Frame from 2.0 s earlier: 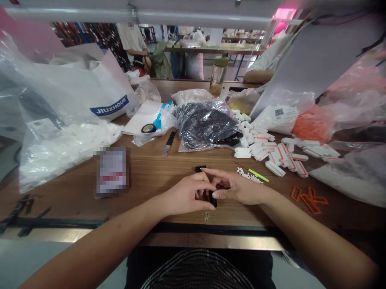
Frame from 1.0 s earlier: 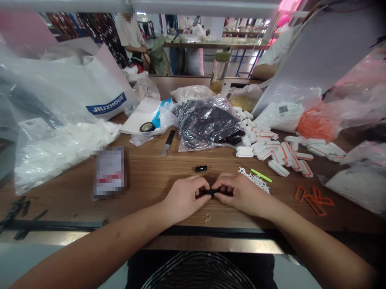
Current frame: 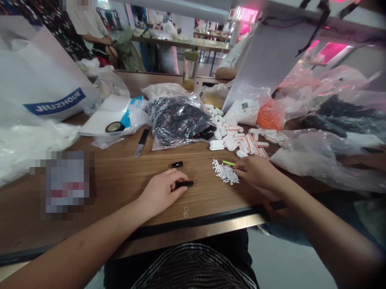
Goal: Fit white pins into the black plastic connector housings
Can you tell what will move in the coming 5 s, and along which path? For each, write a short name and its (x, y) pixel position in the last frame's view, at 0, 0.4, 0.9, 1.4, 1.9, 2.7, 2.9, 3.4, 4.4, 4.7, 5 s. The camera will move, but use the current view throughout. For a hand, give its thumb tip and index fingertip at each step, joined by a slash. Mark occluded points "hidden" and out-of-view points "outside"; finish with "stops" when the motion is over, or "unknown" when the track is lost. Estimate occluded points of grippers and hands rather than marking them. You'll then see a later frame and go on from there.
right hand: (237, 169)/(238, 174) (243, 172)/(243, 176) (241, 170)/(238, 171) (244, 170)/(245, 173) (245, 170)/(243, 173) (248, 171)/(245, 173) (248, 171)/(245, 173) stops

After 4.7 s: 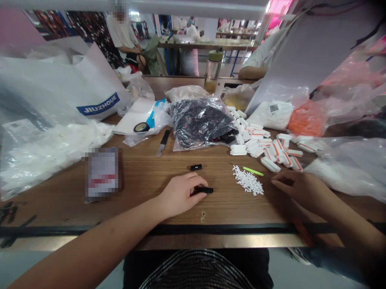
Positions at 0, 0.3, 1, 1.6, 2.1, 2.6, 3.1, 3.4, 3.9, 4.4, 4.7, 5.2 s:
right hand: (274, 182)/(274, 183) (274, 182)/(275, 185) (278, 185)/(281, 191) (244, 178)/(243, 182) (209, 185)/(210, 189) (212, 184)/(212, 188) (209, 187)/(210, 189) (208, 187)/(209, 190) (209, 188)/(208, 191) (213, 190)/(207, 189) (210, 194)/(206, 193) (265, 177)/(266, 181)

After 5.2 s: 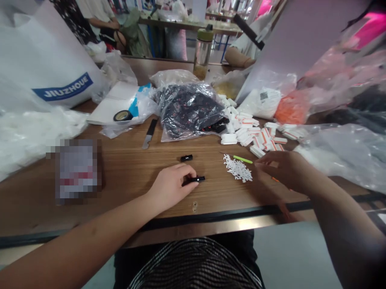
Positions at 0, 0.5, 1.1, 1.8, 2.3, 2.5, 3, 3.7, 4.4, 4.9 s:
right hand: (255, 164)/(256, 168) (254, 171)/(253, 172) (259, 172)/(256, 174) (203, 176)/(204, 179) (204, 180)/(201, 181) (205, 182)/(202, 182) (200, 184)/(200, 184) (201, 182)/(202, 184) stops

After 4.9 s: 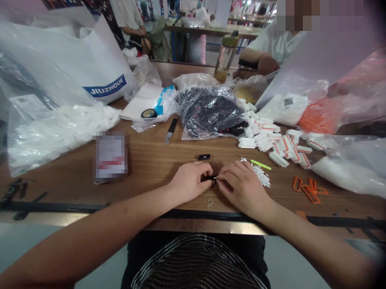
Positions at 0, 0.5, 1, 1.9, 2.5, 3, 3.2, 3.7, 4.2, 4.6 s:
black connector housing: (210, 177) (213, 177) (213, 174) (210, 170) stops
black connector housing: hidden hidden hidden (246, 129) (228, 183) (224, 186) (226, 185) (222, 189) stops
left hand: (210, 181)/(210, 179) (212, 181)/(209, 180) (211, 178)/(210, 176) (208, 173)/(207, 170) (224, 193)/(227, 177) (220, 192)/(230, 182) (219, 194)/(231, 183) (222, 192)/(225, 188) (222, 191)/(225, 188) (215, 192)/(218, 187)
right hand: (220, 180)/(219, 181) (265, 164)/(263, 163) (262, 161)/(260, 164) (249, 134)/(246, 134) (233, 187)/(229, 185) (227, 191)/(228, 195) (223, 189)/(227, 199) (274, 174)/(270, 174) (270, 176)/(271, 179) (264, 174)/(266, 178)

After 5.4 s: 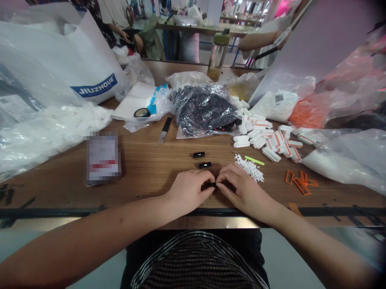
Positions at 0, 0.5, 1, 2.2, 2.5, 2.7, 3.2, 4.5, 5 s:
green-handled pick tool: (254, 161) (254, 161) (254, 161) (254, 161) (254, 161) (254, 161) (254, 161) (261, 152) (268, 130)
right hand: (220, 183)/(219, 187) (221, 190)/(216, 189) (262, 167)/(261, 168) (238, 178)/(238, 181) (221, 184)/(221, 187) (221, 184)/(220, 188) (223, 190)/(215, 189) (267, 157)/(268, 158) (258, 137)/(259, 139)

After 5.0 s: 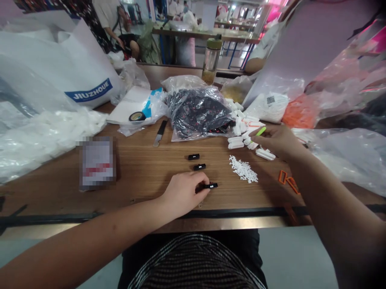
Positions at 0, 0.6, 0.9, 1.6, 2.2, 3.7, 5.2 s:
green-handled pick tool: (261, 132) (246, 172) (245, 172) (244, 180) (246, 178) (231, 155) (231, 160)
left hand: (207, 190)/(207, 187) (207, 189)/(208, 187) (206, 190)/(208, 187) (206, 189)/(207, 187) (207, 189)/(208, 188) (198, 174)/(195, 163) (198, 172)/(199, 167)
right hand: (251, 139)/(252, 141) (230, 163)/(230, 180) (228, 163)/(229, 179) (227, 172)/(227, 188) (229, 168)/(226, 187) (217, 147)/(214, 160) (215, 153)/(213, 166)

